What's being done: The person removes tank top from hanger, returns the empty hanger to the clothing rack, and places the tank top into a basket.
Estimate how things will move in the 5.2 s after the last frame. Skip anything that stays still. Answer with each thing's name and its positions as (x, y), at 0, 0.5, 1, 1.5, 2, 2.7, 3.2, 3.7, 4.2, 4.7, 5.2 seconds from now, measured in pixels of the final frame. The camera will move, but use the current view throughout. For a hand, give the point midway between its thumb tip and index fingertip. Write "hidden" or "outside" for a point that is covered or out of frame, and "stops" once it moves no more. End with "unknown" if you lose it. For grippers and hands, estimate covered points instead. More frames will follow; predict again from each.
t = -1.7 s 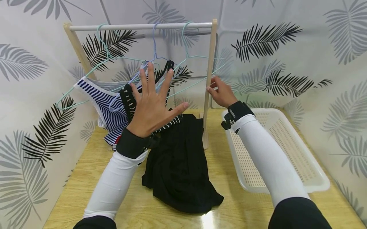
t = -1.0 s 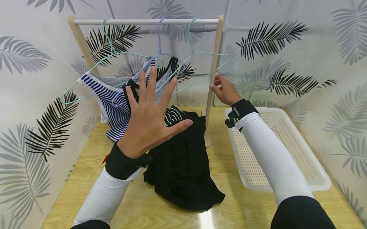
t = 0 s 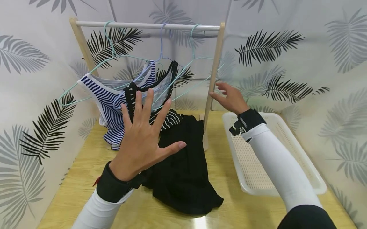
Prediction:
plain black tank top: (181, 169) (181, 169) (181, 169) (181, 169) (181, 169) (181, 169) (186, 175) (184, 183) stops
left hand: (178, 121) (181, 123) (183, 129) (191, 138) (192, 158) (191, 164) (188, 170) (187, 176) stops
right hand: (213, 92) (217, 100) (230, 112) (243, 115) (245, 117) (248, 123) (249, 126) (253, 126) (258, 127) (266, 130) (284, 138)

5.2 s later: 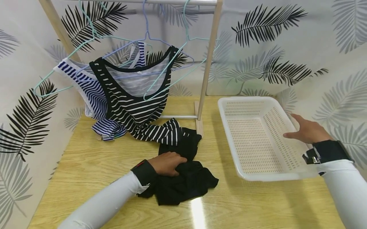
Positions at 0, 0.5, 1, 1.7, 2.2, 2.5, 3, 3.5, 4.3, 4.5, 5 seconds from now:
plain black tank top: (180, 174) (179, 173) (179, 173) (180, 173) (182, 169) (182, 162) (184, 147) (185, 131) (189, 126) (188, 126) (194, 126)
left hand: (183, 165) (183, 166) (183, 166) (183, 166) (183, 161) (183, 152) (184, 137) (179, 120) (178, 112) (178, 112) (181, 111)

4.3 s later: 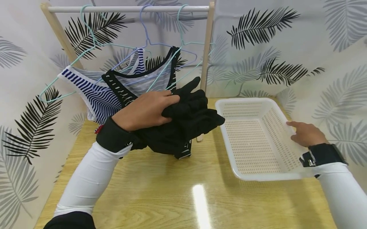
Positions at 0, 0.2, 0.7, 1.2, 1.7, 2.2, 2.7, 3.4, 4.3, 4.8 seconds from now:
plain black tank top: (177, 122) (176, 122) (181, 122) (188, 123) (199, 122) (210, 120) (227, 121) (250, 124) (294, 126) (266, 136)
left hand: (175, 114) (175, 113) (178, 113) (185, 113) (193, 113) (203, 111) (218, 111) (243, 112) (281, 113) (257, 124)

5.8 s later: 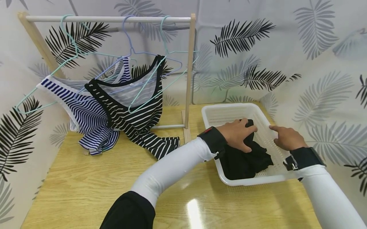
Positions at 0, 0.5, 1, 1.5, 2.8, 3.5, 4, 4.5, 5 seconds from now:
plain black tank top: (244, 155) (226, 160) stops
black tank top with white stripes: (135, 116) (135, 116) (135, 116) (135, 116) (135, 116) (135, 116) (134, 116) (130, 119) (127, 118)
blue wire hanger: (133, 66) (133, 66) (133, 66) (133, 66) (133, 66) (133, 66) (135, 69) (133, 70) (125, 64)
left hand: (249, 138) (242, 138) (222, 134) (195, 130) (154, 118) (112, 84) (110, 83) (110, 81) (102, 75)
right hand: (266, 132) (267, 132) (266, 132) (259, 130) (197, 111) (185, 103) (188, 89) (187, 75) (188, 75)

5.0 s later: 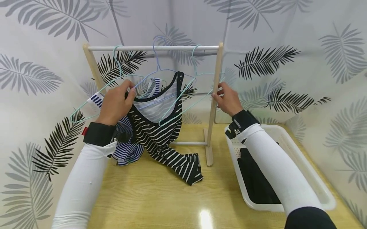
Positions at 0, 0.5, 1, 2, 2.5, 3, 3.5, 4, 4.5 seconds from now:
black tank top with white stripes: (157, 130) (152, 125) (134, 131) (110, 147) (125, 153) (148, 166) (164, 179) stops
blue wire hanger: (159, 83) (149, 73) (131, 72) (103, 85) (132, 99) (162, 115) (186, 132) stops
left hand: (139, 91) (127, 84) (100, 86) (57, 100) (89, 111) (121, 121) (147, 135) stops

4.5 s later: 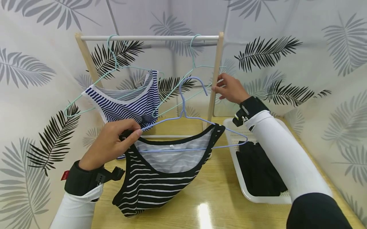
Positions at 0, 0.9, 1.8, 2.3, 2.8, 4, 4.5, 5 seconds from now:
black tank top with white stripes: (161, 176) (161, 177) (167, 175) (168, 174) (169, 173) (171, 165) stops
blue wire hanger: (183, 130) (183, 130) (185, 127) (184, 127) (181, 125) (172, 123) (171, 117) (177, 113)
left hand: (144, 132) (144, 132) (147, 130) (146, 129) (144, 129) (133, 128) (132, 125) (142, 124)
right hand: (212, 88) (219, 99) (221, 119) (221, 123) (229, 124) (246, 122) (248, 123) (241, 126)

